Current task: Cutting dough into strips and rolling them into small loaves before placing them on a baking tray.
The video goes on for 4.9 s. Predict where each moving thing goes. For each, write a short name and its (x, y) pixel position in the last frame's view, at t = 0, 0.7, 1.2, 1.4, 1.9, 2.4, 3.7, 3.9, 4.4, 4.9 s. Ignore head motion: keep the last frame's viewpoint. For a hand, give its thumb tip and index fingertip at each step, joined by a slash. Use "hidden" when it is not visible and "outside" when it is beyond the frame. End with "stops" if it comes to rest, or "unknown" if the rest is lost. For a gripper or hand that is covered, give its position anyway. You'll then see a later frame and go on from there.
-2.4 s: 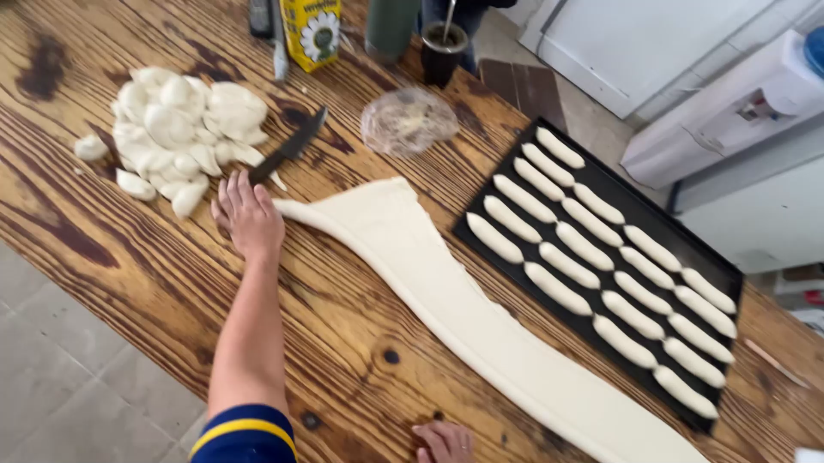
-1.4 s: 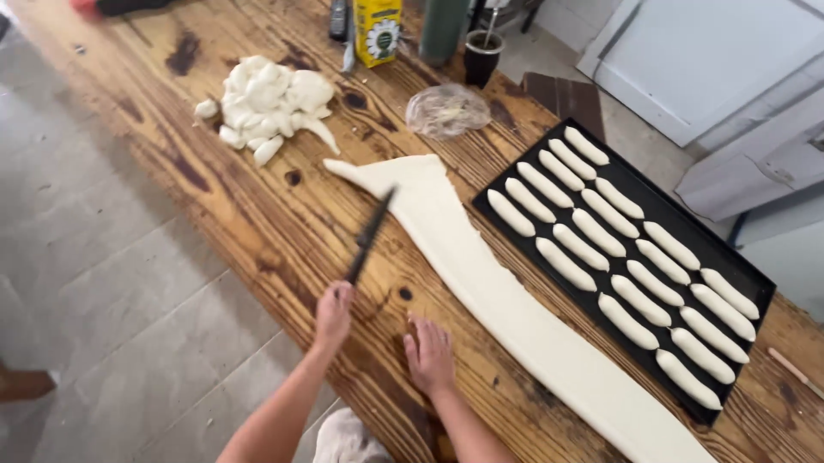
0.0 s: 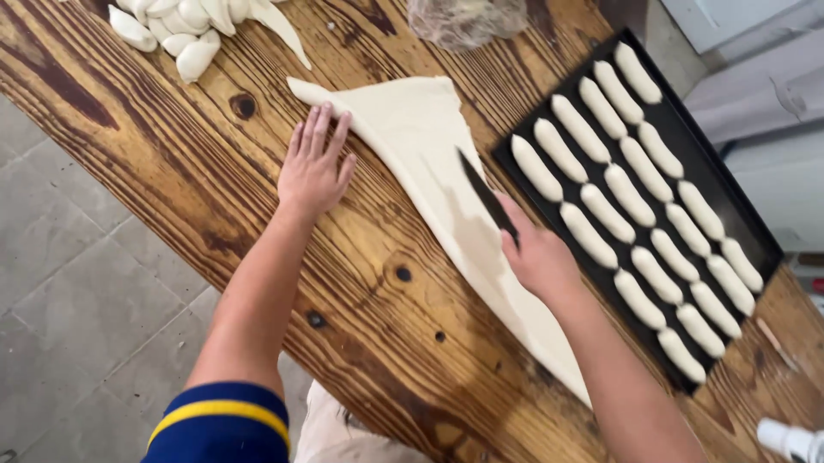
large black kitchen knife: (489, 202) (372, 101) (455, 216) (482, 254) (582, 372) outside outside outside outside outside
left hand: (357, 156)/(349, 117) (355, 147)/(347, 106) (353, 150)/(346, 108) (352, 149)/(346, 111) (401, 227)/(401, 190) (537, 384)/(549, 358) (562, 372)/(539, 345) (600, 424)/(603, 394) outside outside/(508, 456)
right hand: (503, 235)/(500, 193) (421, 119)/(375, 94) (503, 248)/(460, 208) (551, 298)/(489, 253) (633, 401)/(567, 357) outside outside outside outside outside

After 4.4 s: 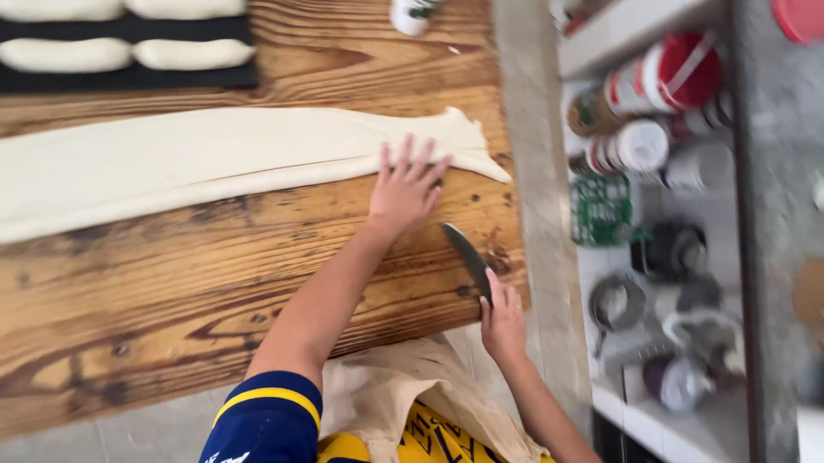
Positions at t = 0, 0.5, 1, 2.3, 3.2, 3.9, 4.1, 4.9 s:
large black kitchen knife: (474, 264) (317, 191) (39, 368) outside outside outside outside hidden
long rolled dough rope: (154, 205) (154, 205) (154, 205) (154, 205) (157, 208) (167, 209) (177, 222) (190, 263)
left hand: (439, 191)/(451, 158) (148, 363)/(117, 340) outside outside outside outside outside (3, 329)/outside
right hand: (484, 298)/(489, 269) (338, 229)/(339, 193) (56, 398)/(53, 363) outside outside outside outside (90, 268)/(102, 240)

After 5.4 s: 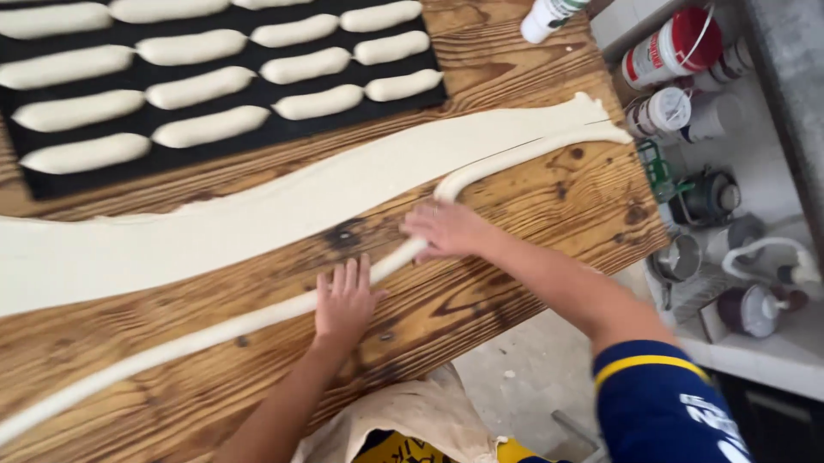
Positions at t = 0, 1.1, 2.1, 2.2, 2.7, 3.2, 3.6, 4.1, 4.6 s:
long rolled dough rope: (335, 293) (418, 257) (432, 251) (432, 249) (403, 264) (357, 267) (341, 279) (337, 290) (317, 316)
left hand: (389, 292)/(363, 258) (499, 241)/(479, 216) (521, 206)/(509, 195) (520, 203)/(507, 192) (562, 200)/(556, 173) (508, 196)/(478, 166) (448, 211)/(426, 177) (405, 273)/(395, 239) (335, 352)/(327, 307)
right hand: (413, 263)/(402, 228) (552, 201)/(548, 181) (634, 201)/(617, 184) (631, 193)/(617, 174) (595, 180)/(591, 148) (517, 186)/(507, 157) (455, 227)/(449, 190) (468, 235)/(459, 201) (347, 334)/(333, 297)

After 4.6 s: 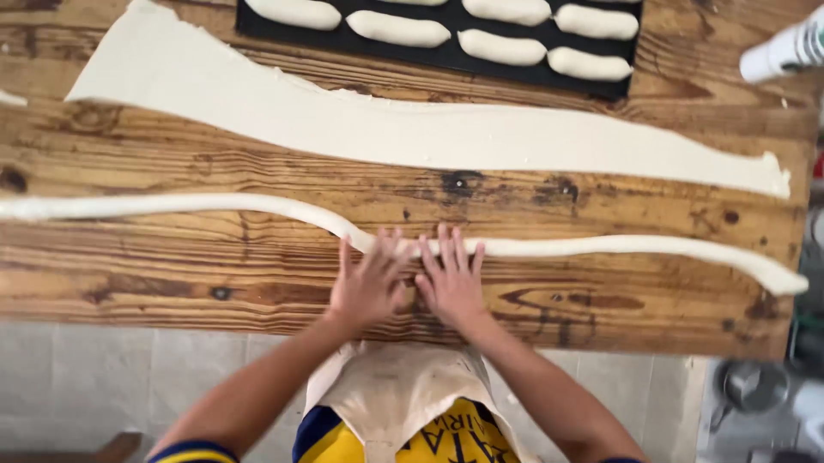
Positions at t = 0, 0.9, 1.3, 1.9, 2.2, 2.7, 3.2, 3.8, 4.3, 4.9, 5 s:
long rolled dough rope: (399, 247) (427, 197) (398, 214) (258, 219) (246, 189) (236, 195) (250, 215) (119, 209) (153, 195) (179, 204) (196, 207)
left hand: (402, 284)/(416, 242) (293, 149)/(265, 103) (220, 232)/(224, 191) (96, 250)/(100, 211) (61, 169)/(38, 124) (2, 163)/outside outside outside outside outside outside
right hand: (416, 276)/(420, 238) (387, 166)/(400, 135) (389, 216)/(389, 189) (208, 225)/(197, 187) (206, 163)/(220, 131) (211, 164)/(233, 130) (239, 239)/(232, 208) (217, 261)/(226, 233) stops

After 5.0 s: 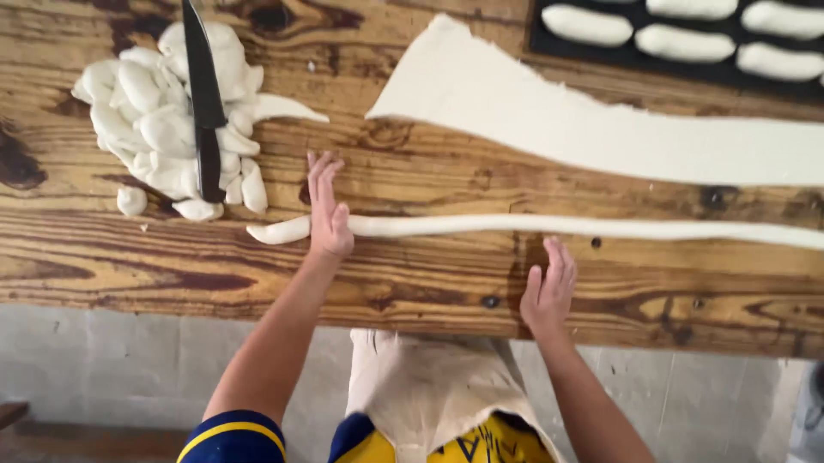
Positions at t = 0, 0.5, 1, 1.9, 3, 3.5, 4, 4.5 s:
long rolled dough rope: (573, 225) (580, 216) (623, 216) (634, 215) (614, 217) (615, 225) (630, 224) (639, 212)
left hand: (342, 205)/(342, 164) (353, 239)/(348, 202) (377, 250)/(379, 220) (401, 231)/(393, 199) (486, 190)/(490, 157) (481, 156)/(486, 114) (477, 213)/(479, 172) (480, 238)/(486, 200)
right hand: (538, 269)/(546, 243) (535, 268)/(545, 242) (533, 276)/(543, 251) (532, 270)/(541, 248) (558, 185)/(534, 158) (538, 172)/(527, 144) (543, 207)/(527, 181) (566, 201)/(548, 172)

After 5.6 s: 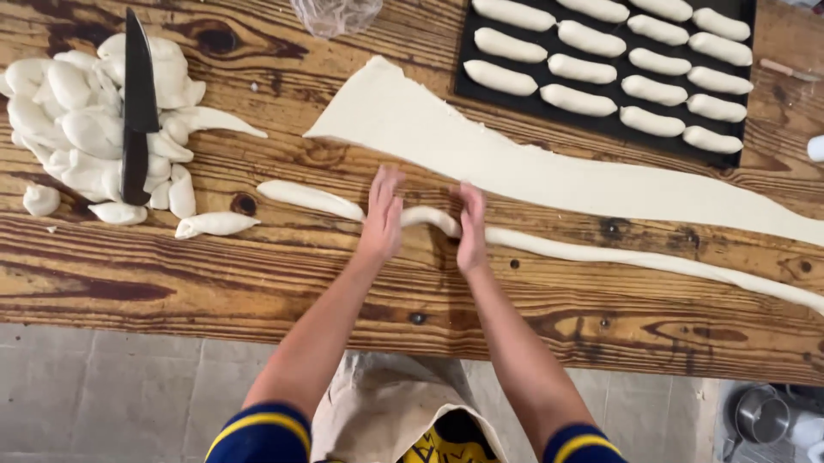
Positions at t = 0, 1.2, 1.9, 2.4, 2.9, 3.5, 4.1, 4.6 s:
long rolled dough rope: (631, 257) (637, 257) (637, 257) (652, 264) (640, 263) (650, 265) (642, 257) (637, 252)
small dough loaf: (426, 216) (314, 233) (299, 233) stops
left hand: (397, 202)/(403, 180) (294, 249)/(286, 221) (454, 257)/(460, 236) (613, 223)/(621, 207) (631, 203)/(630, 175) (624, 261)/(612, 226) (608, 236)/(606, 214) (630, 216)/(615, 177)
right hand: (465, 209)/(463, 186) (433, 280)/(425, 265) (587, 301)/(587, 287) (671, 225)/(655, 207) (664, 211)/(667, 187) (663, 263)/(648, 235) (648, 242)/(644, 214) (645, 232)/(649, 199)

